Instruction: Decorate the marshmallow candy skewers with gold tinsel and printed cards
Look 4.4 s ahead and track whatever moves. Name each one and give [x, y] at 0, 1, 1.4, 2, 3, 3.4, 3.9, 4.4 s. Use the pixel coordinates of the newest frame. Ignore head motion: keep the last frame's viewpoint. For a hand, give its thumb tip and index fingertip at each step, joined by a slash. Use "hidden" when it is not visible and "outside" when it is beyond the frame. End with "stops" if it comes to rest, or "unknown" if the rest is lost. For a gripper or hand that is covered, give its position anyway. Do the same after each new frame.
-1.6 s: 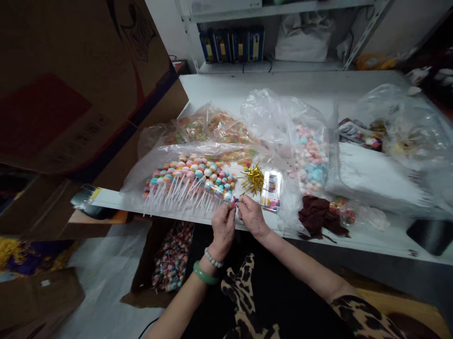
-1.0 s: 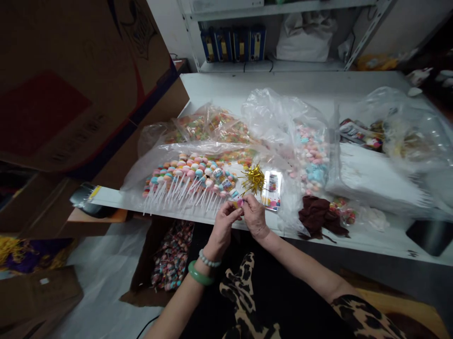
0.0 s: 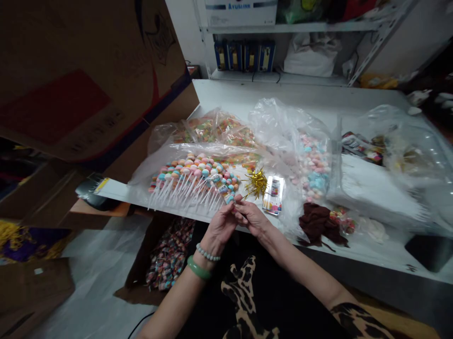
wrapped marshmallow skewer: [230, 197] [221, 215] [242, 203] [239, 199] [239, 194] [235, 195] [232, 197] [239, 201]
gold twist tie: hidden hidden hidden [257, 194] [236, 208] [231, 208] stops
left hand: [237, 201]/[242, 197] [236, 227]/[239, 220] [241, 220]/[240, 228] [232, 210]/[231, 216] [238, 209]/[233, 218] [232, 207]/[230, 216] [228, 208]/[227, 217] [233, 212]/[231, 221]
right hand: [233, 204]/[236, 209] [231, 226]/[235, 232] [234, 206]/[235, 207] [259, 193]/[257, 197] [238, 205]/[238, 207] [236, 209]/[232, 212] [233, 213]/[234, 213] [234, 216]/[233, 208]

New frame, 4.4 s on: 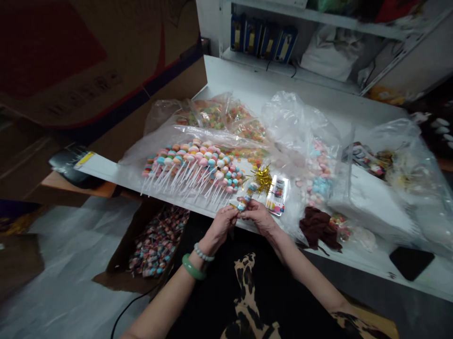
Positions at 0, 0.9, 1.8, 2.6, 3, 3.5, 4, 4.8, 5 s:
wrapped marshmallow skewer: [246, 199] [250, 225] hidden hidden hidden hidden hidden hidden hidden
clear printed candy wrapper: hidden hidden [276, 194] [251, 207] [222, 201] [201, 193] [198, 200] [198, 203] [186, 205]
left hand: [239, 210]/[235, 219] [231, 210]/[238, 219] [190, 233]/[191, 232] [256, 207]/[255, 210] [225, 194]/[225, 192] [208, 195]/[208, 198] [200, 193]/[197, 195] [199, 199]/[200, 203] [181, 196]/[182, 203]
right hand: [240, 214]/[238, 206] [236, 214]/[233, 226] [280, 198]/[289, 195] [253, 204]/[256, 212] [223, 201]/[229, 208] [207, 203]/[214, 204] [207, 211]/[213, 211] [205, 203]/[212, 213] [206, 173]/[206, 177]

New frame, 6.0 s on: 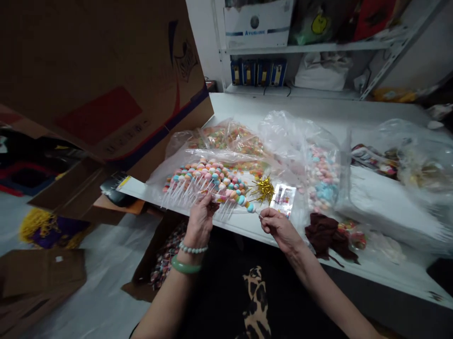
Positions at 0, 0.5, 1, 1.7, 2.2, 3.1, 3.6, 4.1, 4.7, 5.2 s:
clear printed candy wrapper: [214, 196] [220, 194] [213, 197] [234, 197] [221, 192] [237, 198] [239, 200] [239, 198] [226, 196] [237, 197]
pastel marshmallow skewer: [240, 200] [233, 206] [237, 204] [243, 183] [244, 199] [248, 187] [245, 187] [258, 177] [246, 207] [252, 182]
left hand: [215, 192]/[211, 198] [229, 193]/[228, 192] [220, 190]/[218, 194] [241, 196]/[239, 198] [218, 190]/[221, 190] [241, 199]/[241, 201] [244, 197]/[242, 201] [237, 191]/[238, 195] [224, 192]/[230, 192] [234, 193]/[235, 192]
right hand: [263, 222]/[262, 219] [253, 219]/[250, 224] [254, 219]/[255, 223] [250, 199]/[252, 202] [262, 220]/[260, 223] [249, 204]/[251, 209] [247, 201]/[251, 211] [259, 194]/[258, 203] [265, 222]/[258, 223] [260, 200]/[255, 206]

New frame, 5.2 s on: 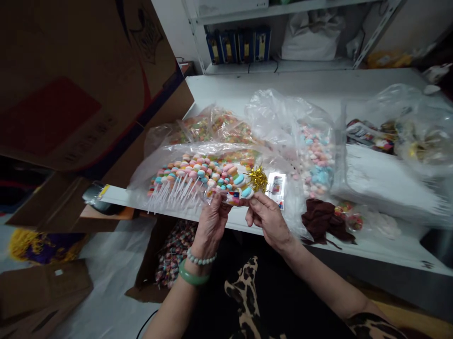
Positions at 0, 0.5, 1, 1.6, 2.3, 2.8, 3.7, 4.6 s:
clear printed candy wrapper: [225, 197] [224, 200] [214, 194] [208, 196] [209, 194] [216, 197] [217, 196] [208, 194]
pastel marshmallow skewer: [239, 179] [248, 170] [233, 199] [231, 207] [230, 203] [232, 182] [238, 183] [233, 206]
left hand: [221, 193]/[222, 191] [221, 192]/[224, 193] [210, 192]/[213, 193] [211, 189]/[208, 187] [209, 192]/[211, 187] [216, 189]/[215, 184] [218, 193]/[219, 191] [214, 192]/[212, 188]
right hand: [250, 198]/[245, 204] [256, 193]/[250, 196] [254, 215]/[248, 220] [254, 219]/[249, 224] [250, 219]/[247, 224] [246, 202]/[244, 206] [251, 201]/[249, 204] [257, 223]/[252, 226]

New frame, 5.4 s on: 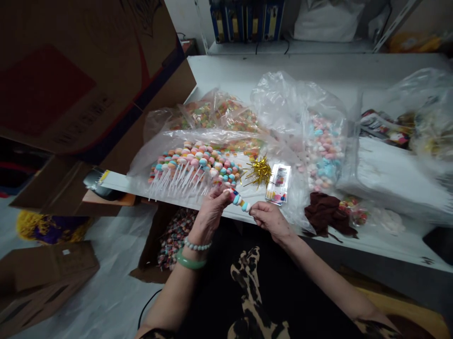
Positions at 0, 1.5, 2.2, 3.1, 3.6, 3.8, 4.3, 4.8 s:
clear printed candy wrapper: [220, 186] [208, 182] [214, 187] [214, 184] [213, 183] [212, 181] [206, 178] [213, 182]
pastel marshmallow skewer: [234, 196] [220, 190] [226, 195] [223, 192] [226, 196] [226, 194] [225, 193] [224, 189]
left hand: [231, 190]/[231, 188] [216, 183]/[222, 175] [217, 178]/[225, 184] [223, 183]/[224, 180] [220, 186]/[226, 183] [222, 186]/[227, 183] [224, 187]/[228, 185] [227, 190]/[231, 183]
right hand: [250, 211]/[251, 216] [236, 209]/[237, 208] [239, 207]/[237, 197] [235, 206]/[228, 195] [235, 203]/[230, 199] [234, 203]/[235, 205] [235, 200]/[236, 200] [233, 197]/[232, 197]

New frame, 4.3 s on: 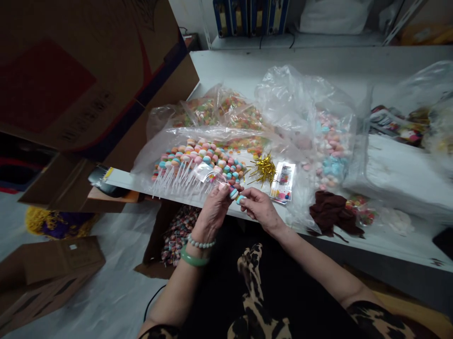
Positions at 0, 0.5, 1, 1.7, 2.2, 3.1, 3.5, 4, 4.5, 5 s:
clear printed candy wrapper: [210, 176] [217, 179] [219, 180] [216, 181] [215, 179] [219, 182] [227, 181] [225, 181] [225, 180] [228, 188]
pastel marshmallow skewer: [229, 191] [229, 187] [225, 185] [223, 186] [221, 184] [224, 186] [229, 183] [228, 183] [227, 181] [230, 189]
left hand: [229, 185]/[233, 183] [232, 188]/[236, 181] [218, 174]/[226, 175] [218, 179]/[225, 179] [217, 178]/[223, 177] [223, 179]/[229, 179] [242, 191]/[243, 188] [228, 178]/[234, 180] [233, 191]/[231, 189] [238, 196]/[235, 193]
right hand: [240, 199]/[240, 198] [237, 195]/[237, 195] [235, 195]/[233, 191] [240, 202]/[242, 203] [237, 201]/[240, 202] [240, 204]/[243, 204] [241, 199]/[244, 201] [242, 201]/[239, 205] [243, 196]/[243, 201] [245, 203]/[246, 206]

